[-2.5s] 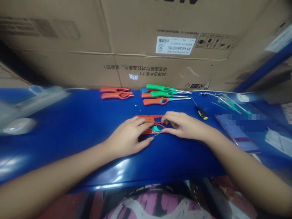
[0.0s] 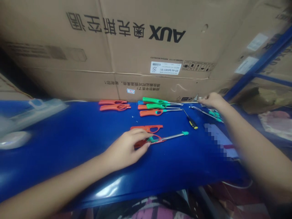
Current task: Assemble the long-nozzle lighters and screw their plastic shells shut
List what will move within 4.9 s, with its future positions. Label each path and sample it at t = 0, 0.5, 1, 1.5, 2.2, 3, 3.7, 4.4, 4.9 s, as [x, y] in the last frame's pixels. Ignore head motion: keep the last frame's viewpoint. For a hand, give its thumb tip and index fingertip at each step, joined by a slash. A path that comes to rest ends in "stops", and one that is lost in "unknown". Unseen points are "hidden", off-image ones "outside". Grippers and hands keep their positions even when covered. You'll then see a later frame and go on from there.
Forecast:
small clear lighter gas tank: hidden [149, 137] [142, 133] [140, 131] [141, 135] [143, 140] [144, 141] stops
left hand: [149, 143]/[155, 137] [151, 142]/[155, 131] [144, 135]/[148, 132] [143, 132]/[144, 132] [144, 135]/[145, 136] [148, 137]/[148, 142] [147, 139]/[150, 142] [148, 142]/[147, 148] [148, 142]/[149, 148]

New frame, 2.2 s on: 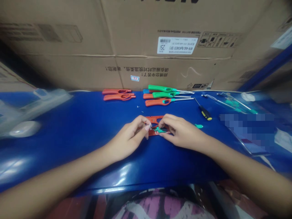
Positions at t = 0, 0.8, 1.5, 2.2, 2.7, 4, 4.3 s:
small clear lighter gas tank: [147, 126] [150, 131] [150, 132] stops
left hand: [150, 126]/[151, 127] [155, 129]/[154, 134] [154, 131]/[157, 134] [155, 133]/[154, 140] [155, 134]/[156, 140] [156, 130]/[155, 139] [155, 131]/[156, 138]
right hand: [162, 134]/[161, 131] [156, 132]/[156, 133] [154, 133]/[156, 134] stops

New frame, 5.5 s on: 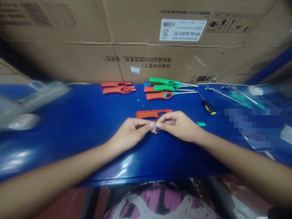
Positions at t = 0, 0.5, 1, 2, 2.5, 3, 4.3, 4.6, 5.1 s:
small clear lighter gas tank: [153, 126] [153, 126] [153, 125] [145, 124] [143, 128] [145, 130] [144, 129] stops
left hand: [157, 125]/[157, 132] [156, 124]/[157, 131] [156, 124]/[158, 130] [149, 127]/[151, 125] [146, 129]/[147, 127] [144, 128]/[148, 130] [142, 131]/[142, 131] [139, 131]/[143, 131] [141, 131]/[142, 127]
right hand: [153, 129]/[157, 129] [155, 129]/[157, 129] [155, 127]/[157, 128] [156, 126]/[157, 125] [157, 126]/[157, 125] [158, 124]/[157, 125] [161, 136]/[151, 129] [162, 130]/[153, 128] [166, 128]/[162, 127]

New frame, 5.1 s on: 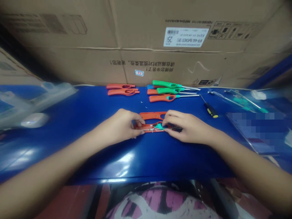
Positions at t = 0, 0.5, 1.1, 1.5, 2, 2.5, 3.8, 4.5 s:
orange lighter shell cover half: [156, 115] [156, 115] [156, 115] [156, 115] [156, 115] [159, 107] [160, 126] [158, 127]
left hand: [144, 132]/[145, 128] [152, 130]/[157, 131] [152, 131]/[159, 131] [151, 130]/[157, 131] [139, 130]/[142, 129] [149, 124]/[151, 116] [150, 133]/[153, 126] [147, 134]/[148, 129]
right hand: [168, 130]/[164, 129] [164, 131]/[164, 129] [167, 129]/[167, 129] [171, 126]/[170, 128] [173, 118]/[168, 116] [173, 110]/[173, 111] [171, 130]/[169, 122] [168, 130]/[166, 123]

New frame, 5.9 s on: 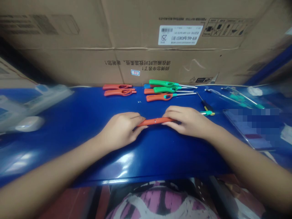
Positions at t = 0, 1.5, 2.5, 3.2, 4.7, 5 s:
orange lighter body with green trigger and metal nozzle: [156, 123] [155, 129] [157, 122] [158, 123] [161, 127] [166, 130]
orange lighter shell cover half: [156, 120] [155, 128] [156, 121] [157, 121] [160, 126] [165, 129]
black and yellow screwdriver: [207, 107] [207, 107] [207, 107] hidden [159, 93] [182, 92]
tiny silver screw: [140, 103] [140, 103] [140, 103] [140, 103] hidden [153, 110]
left hand: [145, 126]/[145, 125] [152, 136]/[154, 129] [148, 126]/[148, 121] [145, 126]/[149, 119] [146, 133]/[152, 126] [155, 138]/[158, 126]
right hand: [165, 123]/[165, 122] [161, 133]/[156, 129] [171, 121]/[171, 120] [179, 113]/[177, 110] [155, 94]/[155, 94] [183, 82]/[180, 90]

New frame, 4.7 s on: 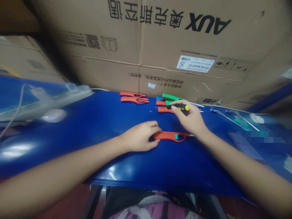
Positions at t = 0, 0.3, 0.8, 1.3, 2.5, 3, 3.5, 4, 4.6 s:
orange lighter body with green trigger and metal nozzle: [172, 137] [177, 141] [179, 141] [179, 141] [184, 142] [184, 142] [180, 142] [177, 142] [180, 142]
orange lighter shell cover half: [171, 136] [176, 140] [178, 140] [179, 140] [183, 140] [183, 140] [179, 140] [176, 140] [179, 140]
black and yellow screwdriver: [179, 107] [200, 110] [211, 113] [210, 114] [203, 119] [203, 120] [208, 128] [208, 130] [210, 122]
tiny silver screw: hidden [169, 121] [187, 130] [185, 129] [170, 138] [170, 139] [173, 151] [174, 152] [176, 139]
left hand: [158, 141]/[163, 135] [167, 147]/[169, 136] [166, 146]/[168, 136] [166, 146]/[169, 138] [170, 141]/[171, 142] [170, 142]/[171, 143] [170, 153]/[174, 154] [171, 156]/[175, 157] [170, 150]/[176, 137]
right hand: [172, 107]/[171, 107] [199, 101]/[195, 108] [203, 107]/[203, 113] [205, 106]/[205, 113] [200, 110]/[199, 118] [198, 112]/[198, 119] [190, 128]/[190, 120] [185, 142]/[204, 117] [190, 128]/[207, 106]

